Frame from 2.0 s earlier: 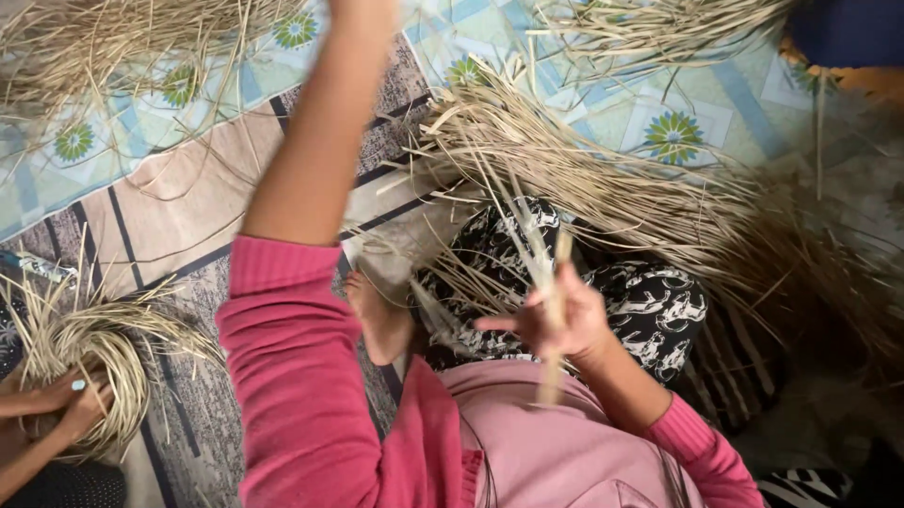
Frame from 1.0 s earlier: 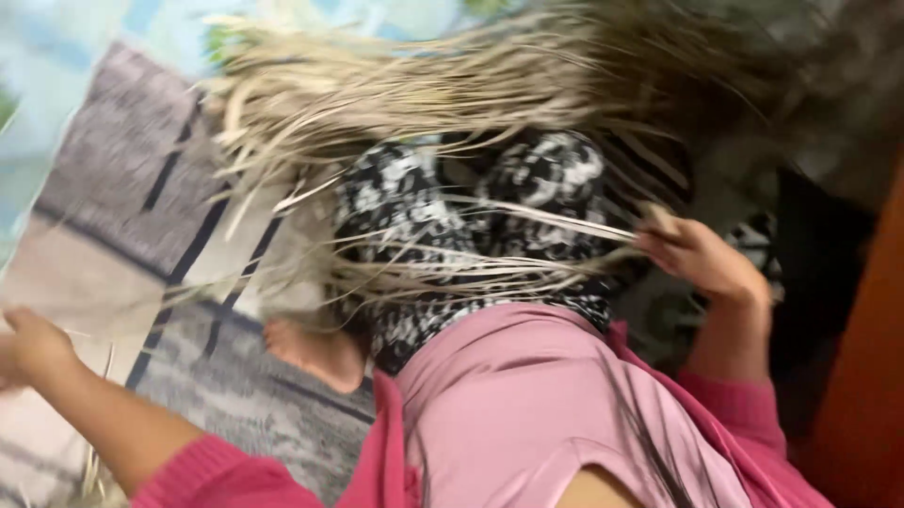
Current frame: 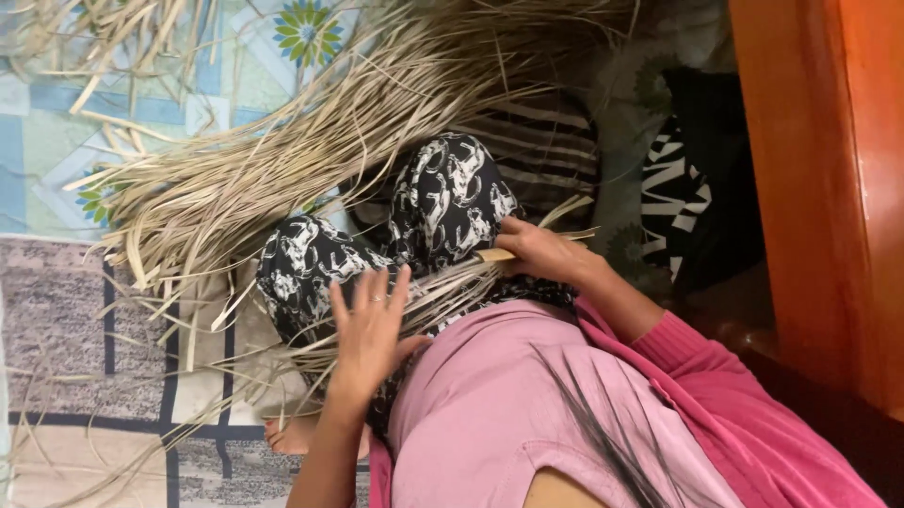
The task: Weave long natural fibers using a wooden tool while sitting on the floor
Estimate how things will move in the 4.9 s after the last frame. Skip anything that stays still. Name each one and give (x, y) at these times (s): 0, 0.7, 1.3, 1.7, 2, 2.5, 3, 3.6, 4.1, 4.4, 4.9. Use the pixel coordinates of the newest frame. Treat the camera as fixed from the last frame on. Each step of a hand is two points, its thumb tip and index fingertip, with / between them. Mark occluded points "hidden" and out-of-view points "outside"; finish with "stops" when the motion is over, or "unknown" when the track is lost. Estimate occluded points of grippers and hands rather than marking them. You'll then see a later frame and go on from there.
flat wooden scraping tool: (494, 255) (459, 301) (478, 267) (516, 202) (493, 214) (493, 229) (494, 224) (481, 237) (483, 234) (473, 238) (486, 238)
small bundle of dried fiber strips: (441, 294) (357, 356) (347, 366) stops
left hand: (427, 343)/(406, 269) (144, 480)/(171, 484) (236, 299)/(233, 288) (197, 291)/(202, 282) (184, 282)/(183, 284) (138, 263)/(118, 262) (154, 260)/(149, 259) (101, 268)/(67, 252) (210, 267)/(191, 267) (165, 262)/(157, 263) (162, 246)/(156, 245)
right hand: (505, 276)/(502, 253) (474, 285)/(479, 289) (463, 283)/(439, 248) (490, 193)/(473, 181) (467, 204)/(450, 202) (476, 198)/(461, 195) (476, 196)/(464, 202) (461, 209)/(451, 217) (463, 209)/(454, 216) (452, 215)/(443, 221) (466, 215)/(457, 222)

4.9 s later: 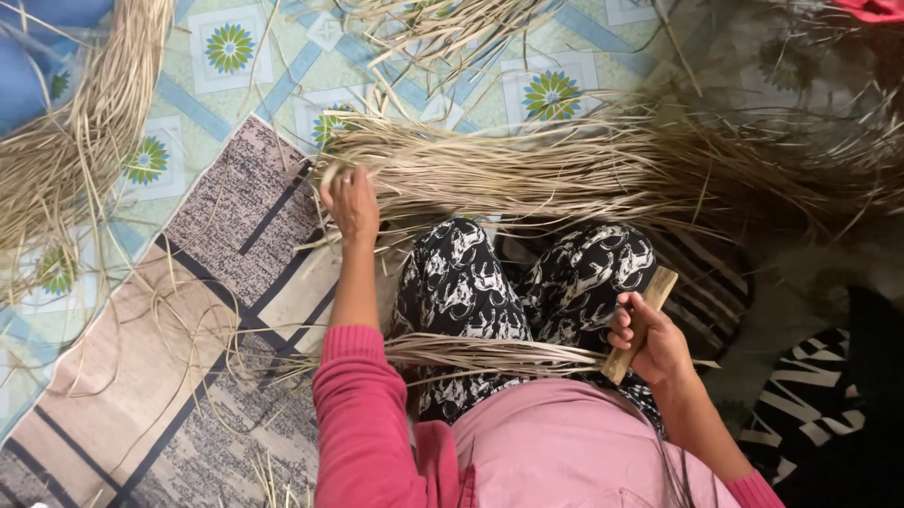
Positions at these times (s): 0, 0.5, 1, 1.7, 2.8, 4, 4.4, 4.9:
flat wooden scraping tool: (638, 325) (627, 325) (606, 314) (485, 170) (477, 187) (560, 131) (530, 213) (666, 201)
few long dried fiber strips: hidden (379, 219) (439, 211) (468, 267) (483, 261) (539, 103) (501, 247) (645, 227)
left hand: (369, 184)/(366, 180) (354, 230)/(353, 235) (380, 242)/(386, 233) (423, 315)/(439, 303) (443, 303)/(458, 294) (388, 219)/(402, 223) (424, 192)/(439, 187) (397, 228)/(394, 220)
right hand: (632, 296)/(620, 297) (620, 296)/(608, 298) (587, 290)/(574, 292) (466, 190)/(468, 188) (480, 199)/(486, 197) (524, 144)/(528, 155) (503, 227)/(497, 219) (608, 191)/(593, 181)

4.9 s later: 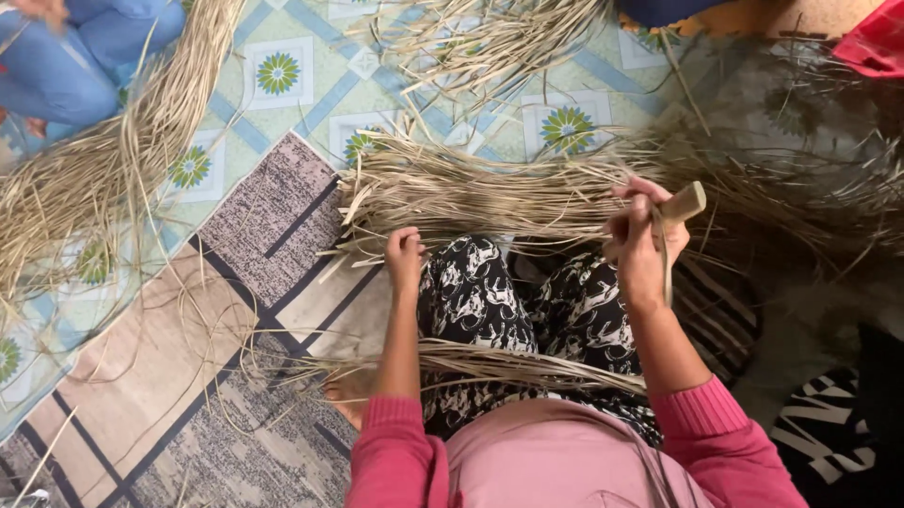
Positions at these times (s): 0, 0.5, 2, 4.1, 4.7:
flat wooden scraping tool: (678, 206) (543, 287) (546, 288) (493, 224) (529, 233)
few long dried fiber strips: (658, 240) (525, 256) (521, 255) (390, 279) (523, 173)
left hand: (421, 237)/(418, 230) (508, 320)/(513, 300) (529, 298)/(516, 247) (206, 327)/(207, 328) (510, 211)/(531, 186)
right hand: (624, 196)/(610, 188) (524, 302)/(517, 301) (537, 257)/(525, 258) (487, 243)/(490, 223) (525, 251)/(523, 213)

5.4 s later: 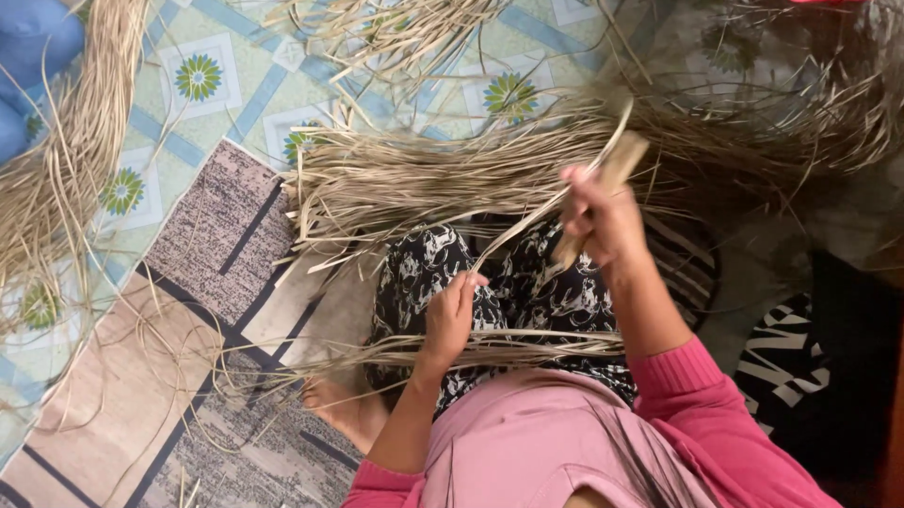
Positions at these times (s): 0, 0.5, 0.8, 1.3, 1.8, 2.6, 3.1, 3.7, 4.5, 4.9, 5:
flat wooden scraping tool: (600, 198) (562, 269) (498, 287) (514, 272) (650, 182) (503, 292) (553, 229) (617, 191) (504, 289) (535, 264) (550, 246)
few long dried fiber strips: (530, 219) (531, 186) (551, 232) (531, 251) (552, 257) (555, 240) (544, 287) (538, 254) (586, 239) (592, 242) (594, 244)
left hand: (468, 280)/(483, 283) (485, 268)/(496, 285) (503, 309)/(492, 322) (511, 324)/(517, 336) (514, 305)/(525, 320) (507, 318)/(510, 322) (530, 340)/(528, 357) (515, 288)/(516, 318) (513, 310)/(508, 325) (528, 309)/(529, 322) (534, 316)/(535, 332)
right hand: (576, 174)/(563, 173) (546, 260)/(523, 265) (486, 288)/(501, 285) (495, 276)/(518, 288) (635, 184)/(628, 185) (495, 295)/(519, 303) (540, 228)/(542, 241) (600, 202)/(605, 170) (495, 285)/(517, 296) (517, 266)/(530, 290) (535, 248)/(542, 259)

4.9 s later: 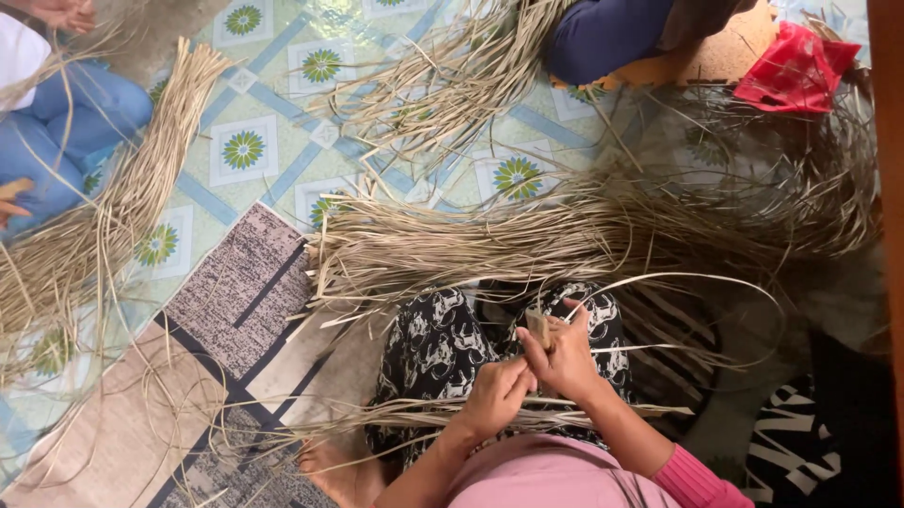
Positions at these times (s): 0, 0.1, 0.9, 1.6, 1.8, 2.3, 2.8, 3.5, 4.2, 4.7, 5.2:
flat wooden scraping tool: (538, 329) (552, 312) (732, 266) (571, 353) (545, 323) (522, 322) (524, 328) (722, 223) (537, 344) (550, 291) (645, 234)
few long dried fiber strips: (590, 310) (593, 312) (614, 319) (574, 277) (597, 293) (595, 311) (585, 291) (610, 324) (604, 333) (557, 330) (532, 321)
left hand: (531, 372)/(532, 385) (537, 380)/(538, 396) (524, 374)/(528, 393) (504, 344)/(500, 344) (522, 359)/(515, 337) (525, 365)/(524, 334) (531, 375)/(535, 375) (537, 386)/(542, 406) (535, 368)/(531, 372) (537, 374)/(536, 389) (422, 385)/(429, 391)
right hand: (522, 329)/(533, 354) (538, 314)/(545, 325) (696, 260)/(670, 264) (548, 367)/(546, 401) (534, 339)/(521, 330) (514, 342)/(535, 365) (513, 338)/(525, 356) (696, 224)/(686, 249) (518, 343)/(517, 357) (539, 299)/(540, 269) (627, 244)/(620, 262)

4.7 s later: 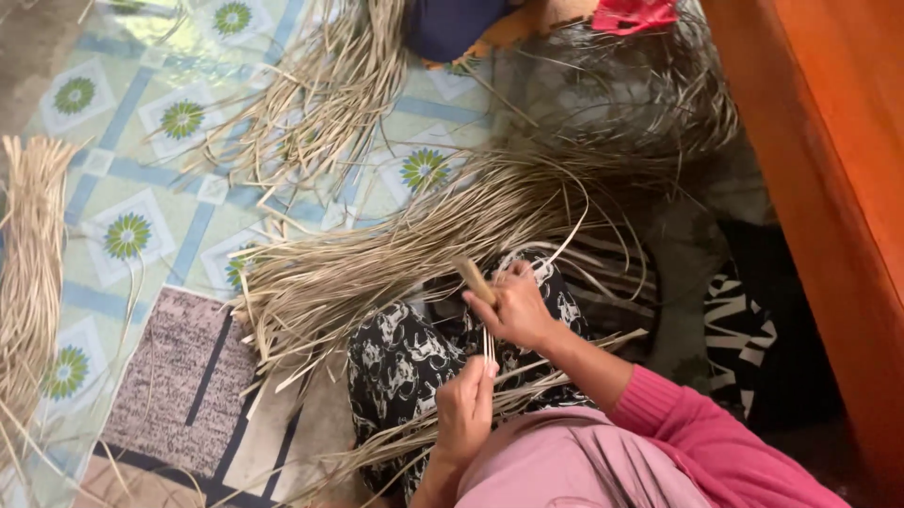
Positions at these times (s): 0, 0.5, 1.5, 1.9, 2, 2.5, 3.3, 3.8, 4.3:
flat wooden scraping tool: (476, 282) (547, 193) (448, 308) (487, 264) (503, 251) (638, 170) (459, 315) (599, 179) (478, 320)
few long dried fiber strips: (494, 317) (472, 316) (490, 277) (493, 312) (498, 316) (550, 298) (522, 295) (535, 306) (541, 291)
left hand: (489, 368)/(494, 382) (384, 421)/(395, 424) (460, 345)/(468, 342) (478, 363)/(489, 371) (479, 370)/(492, 378) (462, 389)/(474, 401) (481, 364)/(482, 366) (463, 407)/(471, 416) (484, 358)/(485, 373)
right hand: (467, 294)/(460, 264) (533, 209)/(535, 226) (443, 321)/(464, 327) (472, 278)/(494, 293) (493, 262)/(510, 277) (616, 183)/(623, 206) (460, 339)/(491, 352) (589, 199)/(585, 210) (468, 331)/(457, 327)

